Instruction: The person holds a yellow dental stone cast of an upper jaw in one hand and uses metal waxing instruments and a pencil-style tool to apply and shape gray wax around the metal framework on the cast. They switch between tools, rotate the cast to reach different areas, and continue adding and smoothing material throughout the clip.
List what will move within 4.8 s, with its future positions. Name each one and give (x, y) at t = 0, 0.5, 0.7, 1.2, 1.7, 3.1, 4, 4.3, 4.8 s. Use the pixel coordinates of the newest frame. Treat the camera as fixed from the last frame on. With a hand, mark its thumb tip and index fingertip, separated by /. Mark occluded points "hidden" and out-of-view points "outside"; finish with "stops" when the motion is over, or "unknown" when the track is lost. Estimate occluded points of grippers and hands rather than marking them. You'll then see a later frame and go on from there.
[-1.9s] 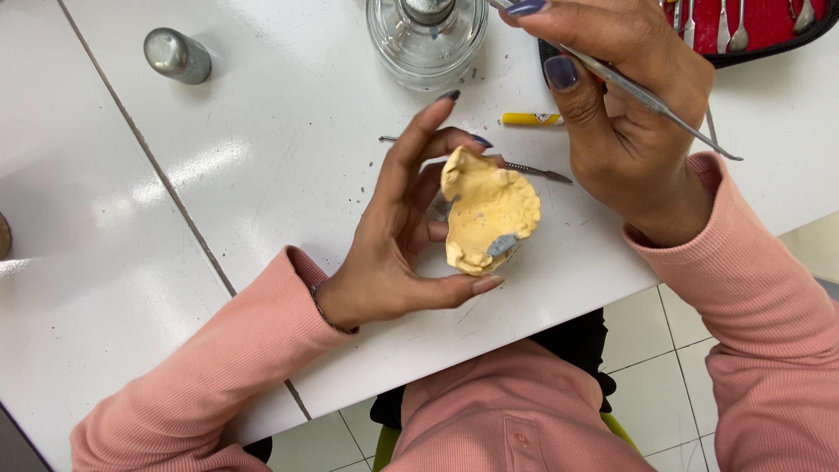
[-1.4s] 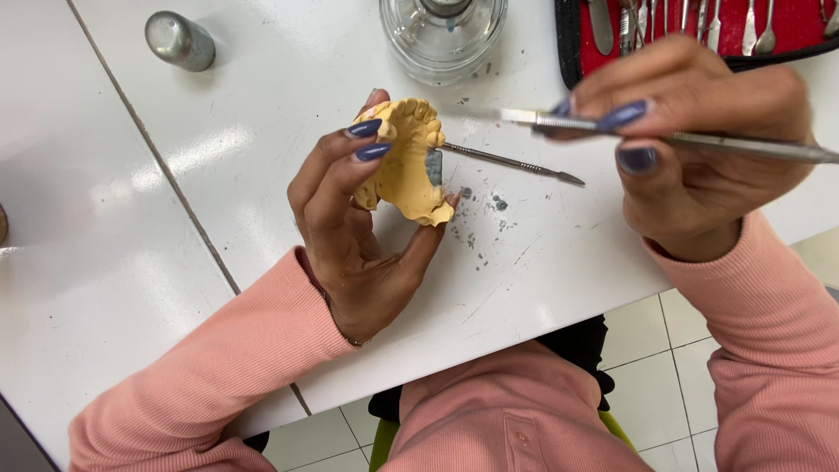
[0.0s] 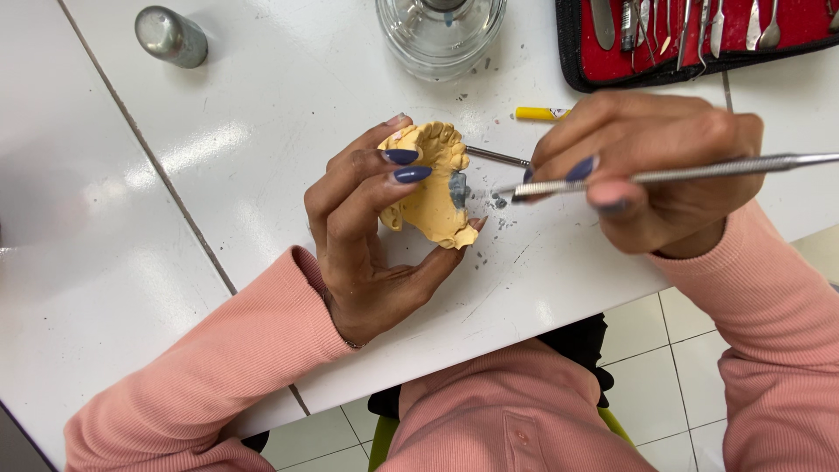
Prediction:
yellow dental stone cast: (430, 184) (384, 174) (364, 164) (403, 197) (418, 205) (404, 199) (440, 249) (442, 250) (434, 229)
metal wax spatula: (669, 174) (657, 55) (559, 75) (557, 86) (542, 93) (573, 244) (569, 270) (566, 277) (613, 168)
left hand: (477, 231)/(404, 179) (446, 218)/(336, 150) (421, 208)/(317, 142) (438, 251)/(367, 152) (448, 257)/(388, 165) (432, 238)/(382, 164) (473, 282)/(419, 214) (472, 292)/(419, 221) (477, 277)/(380, 195)
right hand: (614, 179)/(644, 137) (671, 49)/(646, 63) (561, 73)/(551, 98) (537, 78)/(540, 105) (522, 102)/(523, 117) (590, 270)/(532, 249) (575, 288)/(527, 253) (557, 295)/(510, 261) (600, 178)/(576, 148)

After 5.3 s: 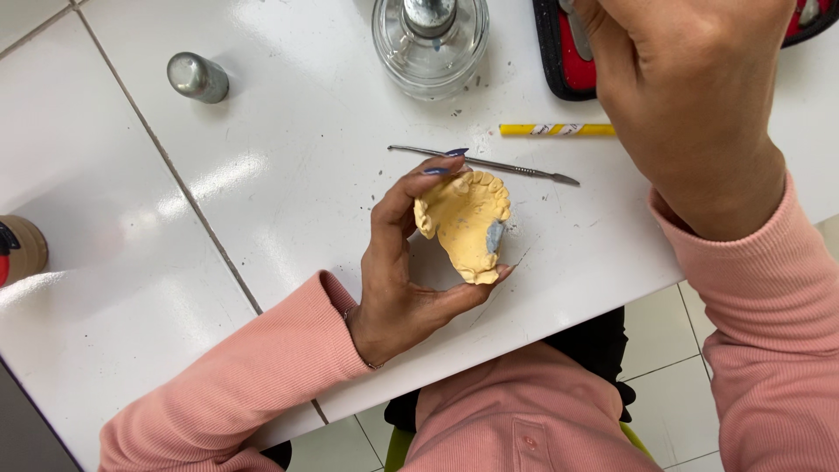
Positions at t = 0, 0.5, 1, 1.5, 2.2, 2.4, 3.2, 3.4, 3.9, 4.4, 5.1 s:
yellow dental stone cast: (465, 224) (475, 220) (476, 224) (481, 223) (426, 188) (422, 184) (431, 189) stops
metal wax spatula: hidden hidden hidden hidden hidden (582, 109) (583, 150) (583, 146) (579, 148) (581, 143) (587, 146)
left hand: (507, 276)/(438, 184) (509, 268)/(459, 181) (509, 273)/(460, 184) (511, 275)/(467, 179) (473, 230)/(395, 164) (468, 222)/(394, 163) (471, 229)/(411, 163) (470, 229)/(413, 163) (468, 231)/(424, 172) (472, 235)/(416, 167) (488, 243)/(398, 164)
right hand: (596, 17)/(580, 6) outside (590, 6)/(579, 1) (586, 22)/(573, 8) (582, 52)/(567, 33) (560, 129)/(557, 124) (562, 175)/(545, 177) (560, 170)/(546, 173) (545, 173)/(539, 172) (546, 168)/(538, 169) (547, 173)/(549, 169)

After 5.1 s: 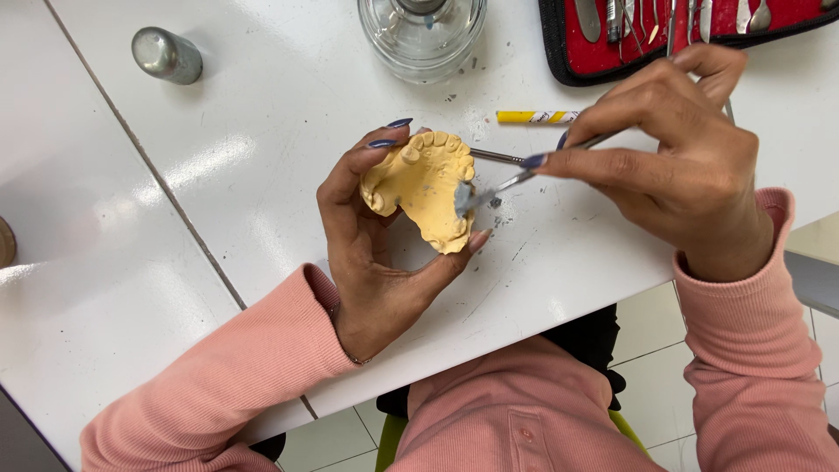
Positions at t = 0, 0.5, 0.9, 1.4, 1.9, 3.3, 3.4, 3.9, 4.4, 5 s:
yellow dental stone cast: (425, 187) (423, 186) (422, 187) (427, 188) (430, 191) (442, 207) (436, 212) (435, 200) (462, 221) (475, 217)
metal wax spatula: (593, 139) (592, 136) (583, 143) (585, 148) (581, 145) (585, 139) (606, 137) (714, 116) (684, 98) (642, 74)
left hand: (483, 242)/(387, 158) (482, 242)/(384, 152) (471, 228)/(398, 158) (473, 230)/(407, 163) (463, 230)/(421, 167) (432, 276)/(402, 132) (405, 268)/(408, 134) (372, 218)/(440, 120) (417, 236)/(451, 113) (420, 178)/(507, 163)
right hand: (548, 168)/(551, 164) (554, 164)/(560, 158) (546, 168)/(544, 165) (547, 168)/(544, 166) (542, 169)/(537, 167) (562, 150)/(561, 138) (573, 130)/(576, 122) (682, 150)/(718, 122) outside (637, 91)/(599, 110)

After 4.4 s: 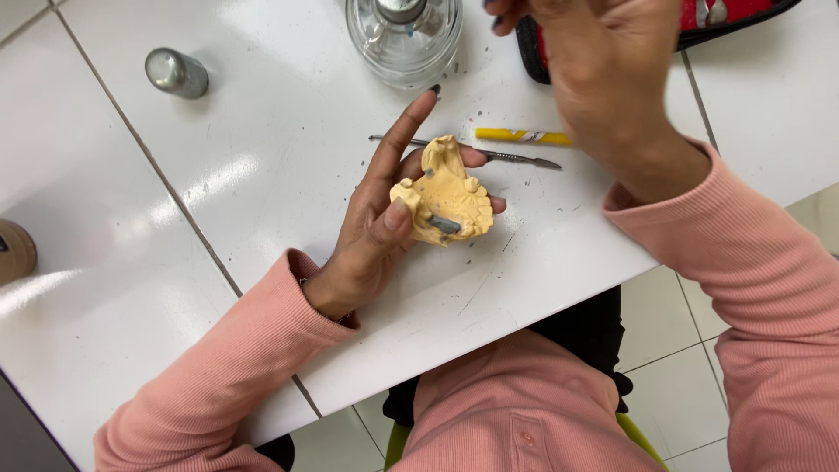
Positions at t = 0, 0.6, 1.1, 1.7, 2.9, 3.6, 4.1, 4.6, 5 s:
yellow dental stone cast: (442, 195) (456, 195) (455, 195) (455, 193) (450, 195) (456, 176) (450, 197) (421, 174) (429, 167)
metal wax spatula: (624, 65) (578, 39) (538, 75) (543, 77) (609, 66) (597, 96) (556, 127) stops
yellow pencil-style knife: (544, 138) (544, 138) (544, 138) (544, 138) (544, 138) (544, 138) (623, 98) (619, 198) (601, 209)
left hand: (395, 200)/(430, 102) (400, 155)/(485, 147) (411, 165)/(483, 147) (407, 163)/(481, 146) (407, 180)/(477, 137) (409, 205)/(449, 116) (469, 268)/(430, 174) (469, 235)/(409, 134) (405, 205)/(408, 136)
right hand: outside (582, 60)/(556, 84) (532, 120)/(518, 136) (537, 123)/(522, 135) (602, 98)/(582, 122) (592, 125)/(631, 92) (608, 135)/(627, 111) (544, 207)/(526, 196) (526, 197)/(530, 183)

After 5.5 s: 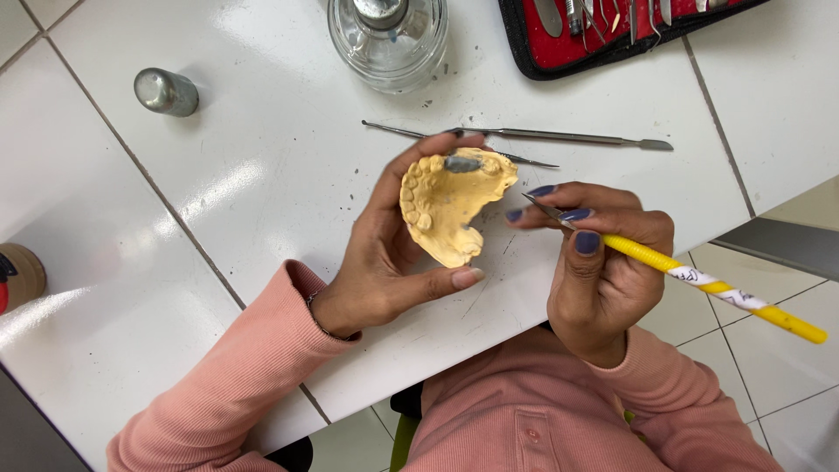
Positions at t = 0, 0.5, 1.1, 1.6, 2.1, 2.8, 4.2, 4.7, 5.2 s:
yellow dental stone cast: (451, 203) (467, 228) (469, 236) (467, 244) (470, 244) (470, 247) (466, 251) stops
yellow pencil-style knife: (675, 267) (603, 310) (604, 303) (605, 278) (607, 273) (604, 277) (597, 288) (603, 294) (599, 296)
left hand: (476, 279)/(446, 146) (489, 299)/(474, 175) (493, 312)/(472, 204) (488, 325)/(470, 202) (490, 323)/(473, 204) (493, 324)/(473, 208) (488, 326)/(468, 211) stops
right hand: (587, 233)/(591, 217) (526, 258)/(558, 252) (525, 263)/(554, 251) (522, 246)/(555, 230) (517, 244)/(549, 229) (515, 248)/(554, 234) (511, 254)/(548, 244) (521, 261)/(568, 249) (521, 265)/(568, 252)

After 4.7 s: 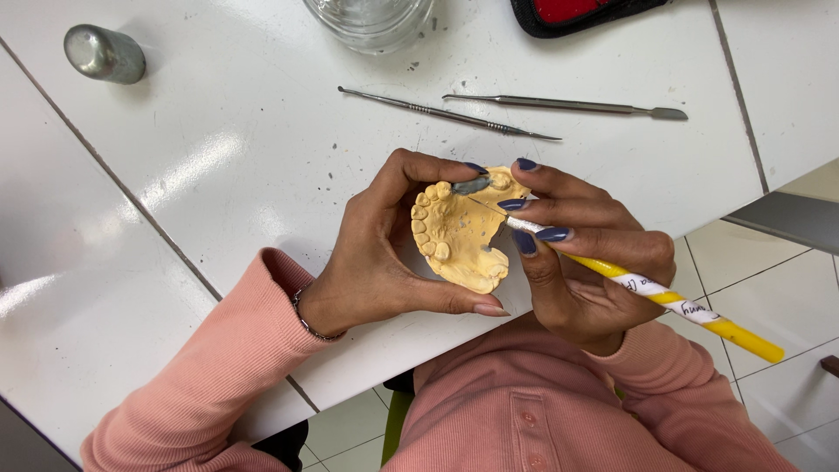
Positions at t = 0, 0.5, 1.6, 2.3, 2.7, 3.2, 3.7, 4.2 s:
yellow pencil-style knife: (625, 278) (622, 280) (623, 270) (602, 270) (605, 261) (610, 267) (606, 257) (611, 254)
right hand: (527, 240)/(582, 226) (527, 244)/(582, 229) (531, 233)/(577, 222) (508, 242)/(548, 226) (513, 237)/(550, 224) (516, 240)/(560, 225) (510, 232)/(547, 218) (513, 233)/(549, 218)

